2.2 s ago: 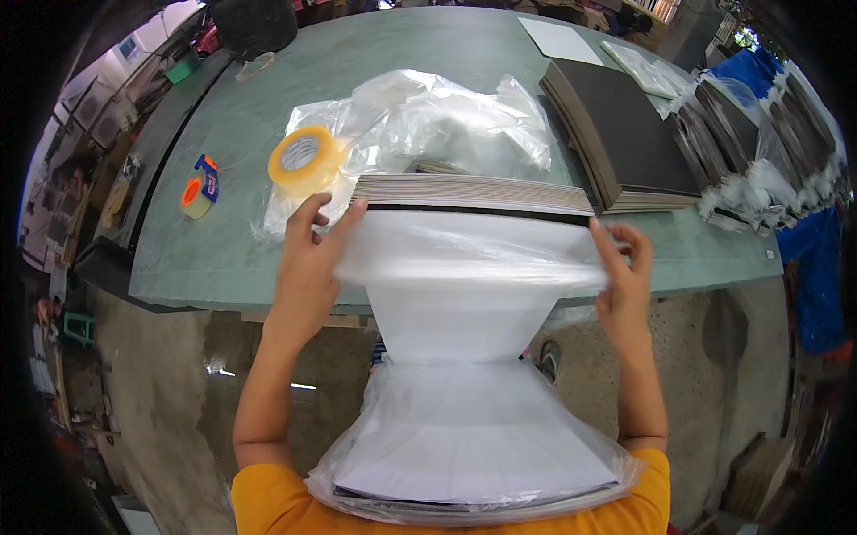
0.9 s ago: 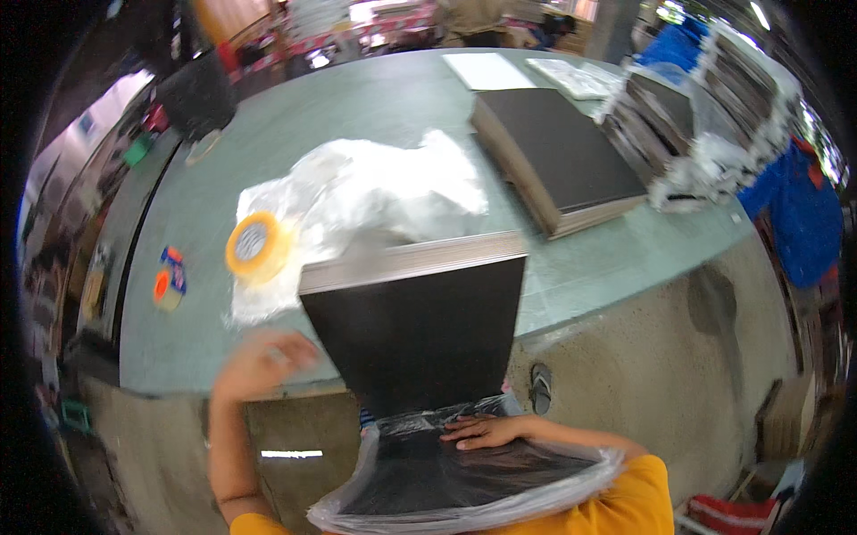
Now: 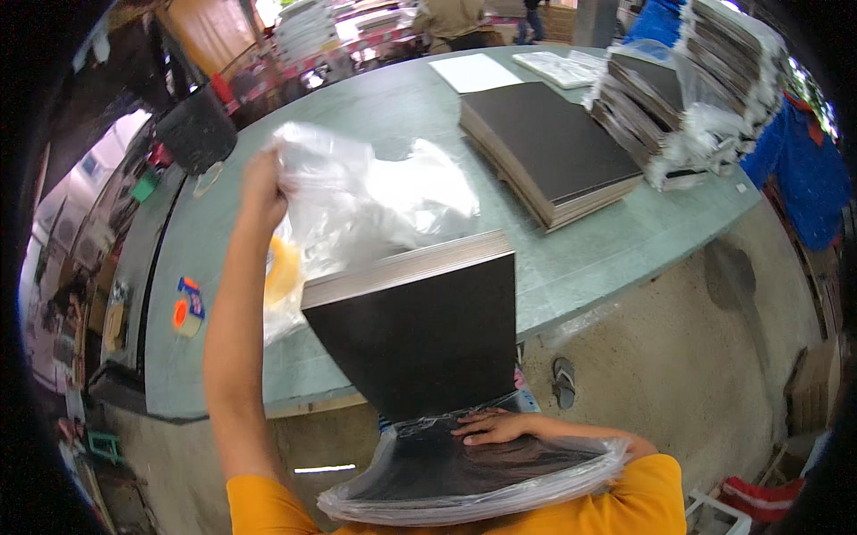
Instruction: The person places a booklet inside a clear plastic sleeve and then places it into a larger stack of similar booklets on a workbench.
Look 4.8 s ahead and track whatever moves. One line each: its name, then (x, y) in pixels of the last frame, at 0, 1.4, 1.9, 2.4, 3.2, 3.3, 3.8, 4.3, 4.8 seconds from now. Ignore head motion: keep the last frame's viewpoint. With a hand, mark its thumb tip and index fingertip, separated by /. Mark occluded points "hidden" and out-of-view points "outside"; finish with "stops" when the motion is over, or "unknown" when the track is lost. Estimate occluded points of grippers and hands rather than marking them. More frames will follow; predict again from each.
black and white board: (469, 465) (466, 486) stops
black and white board: (428, 334) (428, 334) (428, 334) (428, 334) (428, 334) (415, 353) (435, 405) (465, 475) (461, 476)
clear plastic sleeve: (469, 469) (466, 490) stops
clear plastic sleeve: (321, 187) (412, 390) (389, 370) (426, 421) (381, 341) (398, 339) (429, 391) (467, 476) (462, 481)
left hand: (273, 148)/(282, 152) (428, 398)/(421, 402) (420, 417)/(407, 400) (376, 371)/(396, 375) (280, 333)/(269, 306) (292, 346)/(287, 297) (310, 409)/(312, 379) (361, 470)/(373, 460) (344, 446)/(358, 444)
right hand: (469, 445)/(455, 434) (454, 379)/(457, 387) (467, 381)/(464, 380) (448, 465)/(442, 468) (526, 308)/(510, 276) (536, 291)/(505, 249) (565, 350)/(542, 325) (549, 412)/(533, 411) (549, 377)/(535, 381)

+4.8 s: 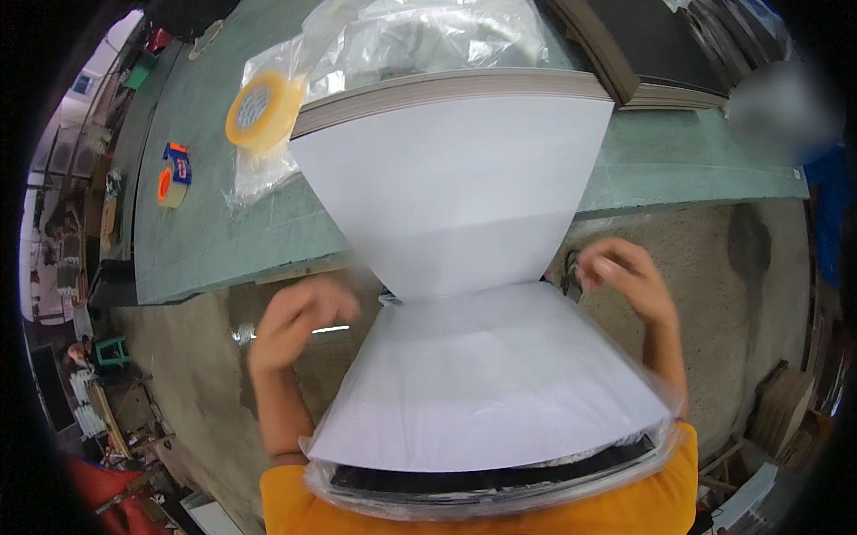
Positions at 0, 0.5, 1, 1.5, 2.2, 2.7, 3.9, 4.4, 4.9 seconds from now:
black and white board: (482, 388) (479, 386) hidden hidden (488, 407) stops
clear plastic sleeve: (482, 395) (479, 391) hidden hidden (488, 412) stops
clear plastic sleeve: hidden hidden hidden hidden hidden (480, 244) (506, 262) (543, 289) (426, 257)
bunch of clear plastic sleeves: hidden hidden (385, 36) (365, 13) (350, 283) (436, 245) (269, 328) (322, 296) (310, 299)
left hand: (340, 337)/(358, 335) (411, 293)/(429, 279) (427, 13)/(430, 9) outside (425, 325)/(438, 304) (392, 183)/(366, 155) (203, 274)/(195, 258) (477, 346)/(480, 325) (300, 227)/(294, 233)
right hand: (604, 282)/(585, 281) (491, 342)/(476, 324) unknown

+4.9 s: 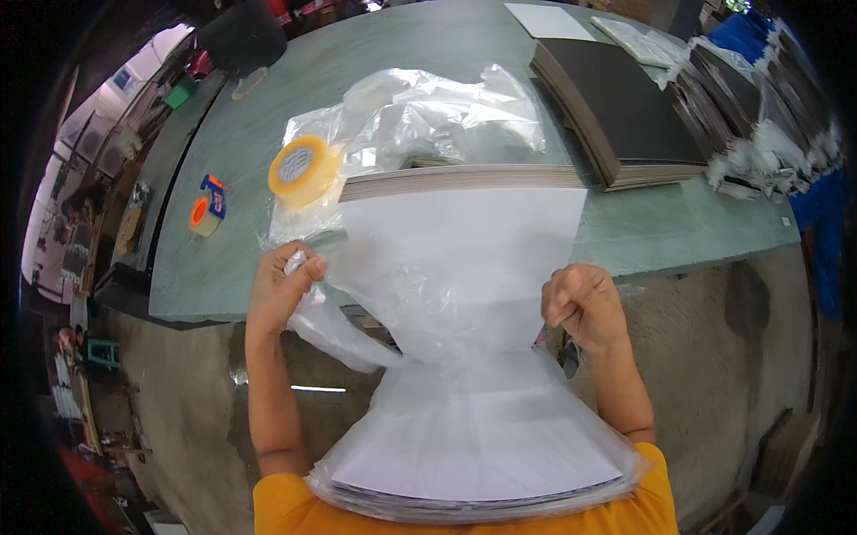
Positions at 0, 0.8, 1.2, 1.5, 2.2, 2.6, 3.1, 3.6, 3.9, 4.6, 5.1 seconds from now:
black and white board: (462, 267) (462, 267) (462, 267) (462, 267) (462, 267) (461, 270) (477, 354) (468, 409) (481, 433) stops
clear plastic sleeve: (435, 305) (451, 300) (532, 330) (457, 340) (484, 329) (446, 241) (478, 356) (469, 414) (481, 435) stops
bunch of clear plastic sleeves: (335, 332) (371, 347) (331, 321) (398, 346) (352, 334) (356, 327) (351, 378) (355, 361) (367, 351) (417, 289) (405, 302)
left hand: (335, 272)/(329, 276) (387, 279)/(383, 281) (487, 353)/(484, 334) (439, 290)/(444, 301) (390, 383)/(392, 368) (314, 242)/(330, 189) (353, 355)/(375, 348) (394, 436)/(412, 427) (458, 377)/(454, 374) (424, 280)/(405, 241) (429, 275)/(418, 233)
right hand: (574, 267)/(559, 304) (546, 269)/(540, 287) (543, 295)/(541, 249) (475, 403)/(463, 403) (581, 301)/(577, 288) (605, 245)/(585, 185) (566, 336)/(564, 336) (600, 416)/(551, 413) (490, 402)/(486, 377) (506, 395)/(476, 333) (529, 344)/(515, 319)

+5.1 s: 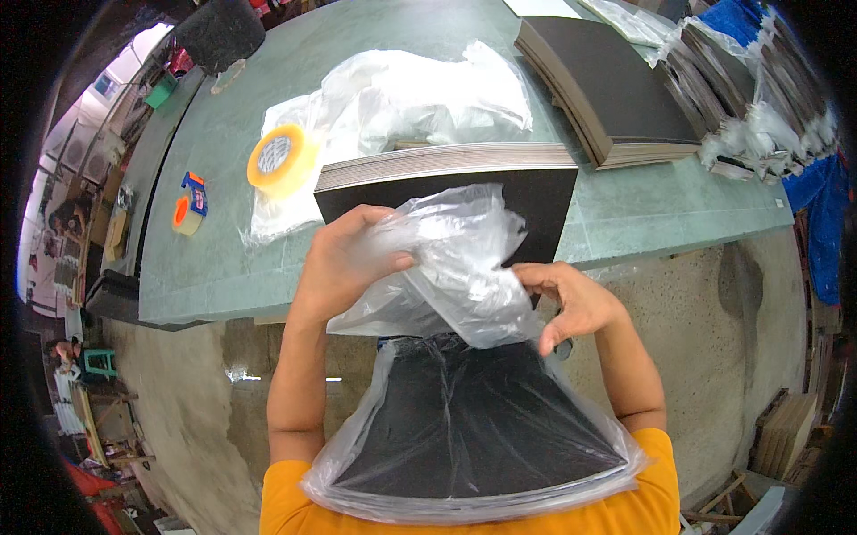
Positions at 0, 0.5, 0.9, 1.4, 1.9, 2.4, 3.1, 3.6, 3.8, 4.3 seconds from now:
black and white board: (453, 241) (453, 241) (453, 241) (453, 241) (453, 241) (453, 241) (453, 241) (448, 265) (455, 289) (474, 361)
clear plastic sleeve: (462, 265) (460, 258) (497, 257) (464, 296) (432, 266) (433, 355) (500, 318) (439, 228) (446, 266) (474, 367)
bunch of clear plastic sleeves: (388, 294) (387, 285) (405, 324) (404, 344) (344, 296) (388, 349) (344, 332) (346, 321) (331, 322) (361, 340)
left hand: (412, 265)/(399, 221) (504, 327)/(495, 261) (348, 327)/(356, 316) (454, 310)/(445, 309) (429, 326)/(423, 309) (428, 304)/(447, 305) (392, 395)/(380, 380) (301, 245)/(318, 195) (303, 280)/(307, 236) (393, 348)/(395, 341)
right hand: (520, 333)/(504, 308) (487, 301)/(496, 305) (609, 245)/(592, 242) (498, 286)/(499, 300) (517, 346)/(514, 331) (488, 357)/(463, 354) (594, 244)/(590, 224) (605, 231)/(582, 175) (616, 261)/(610, 221) (534, 324)/(532, 320)

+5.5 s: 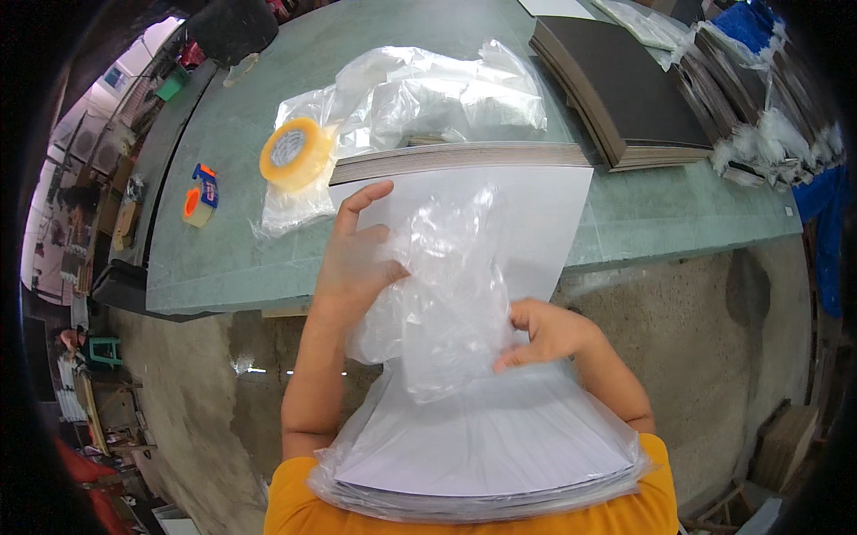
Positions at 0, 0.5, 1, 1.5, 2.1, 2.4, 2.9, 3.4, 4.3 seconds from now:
black and white board: (475, 241) (475, 241) (475, 241) (475, 241) (475, 241) (475, 241) (475, 241) (448, 275) (473, 421)
clear plastic sleeve: (449, 294) (483, 299) (490, 314) (461, 260) (447, 314) (470, 336) (496, 270) (448, 244) (465, 423)
bunch of clear plastic sleeves: (386, 321) (403, 332) (375, 322) (341, 299) (346, 272) (370, 315) (364, 341) (338, 315) (345, 317)
left hand: (420, 283)/(410, 218) (440, 300)/(454, 251) (417, 315)/(408, 302) (319, 250)/(307, 240) (447, 282)/(457, 287) (391, 362)/(407, 346) (376, 338)/(366, 322) (318, 259)/(328, 214) (426, 441)/(439, 438)
right hand: (496, 359)/(477, 319) (526, 292)/(530, 295) (528, 287)/(528, 295) (560, 291)/(557, 310) (476, 399)/(457, 386) (541, 391)/(528, 395) (619, 225)/(624, 199) (626, 259)/(613, 221) (533, 454)/(480, 435)

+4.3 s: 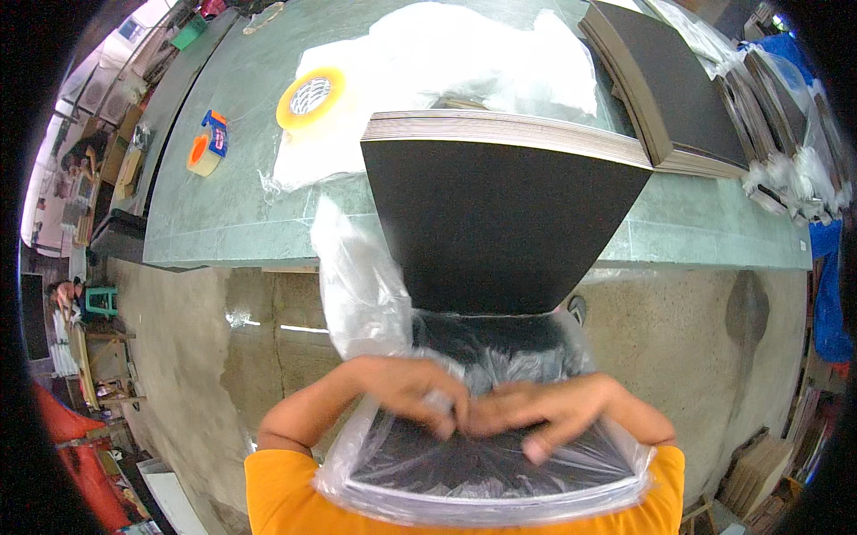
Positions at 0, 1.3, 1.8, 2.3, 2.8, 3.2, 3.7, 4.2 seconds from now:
clear plastic sleeve: hidden (507, 275) (480, 313) (476, 304) (469, 234) (541, 298) (498, 325) (568, 286)
bunch of clear plastic sleeves: (359, 288) (420, 290) (319, 251) (358, 289) (375, 299) (363, 284) (397, 333) (330, 279)
left hand: (436, 428)/(449, 425) (492, 260)/(480, 229) (275, 240)/(272, 234) (374, 204)/(366, 225) (343, 196)/(336, 200) (511, 300)/(507, 299) (395, 316)/(426, 315) (414, 338)/(406, 332)
right hand: (544, 451)/(491, 424) (554, 270)/(553, 271) (597, 285)/(598, 284) (571, 273)/(563, 271) (571, 282)/(564, 291) (555, 289)/(549, 257) (552, 377)/(538, 380) (659, 221)/(668, 209)

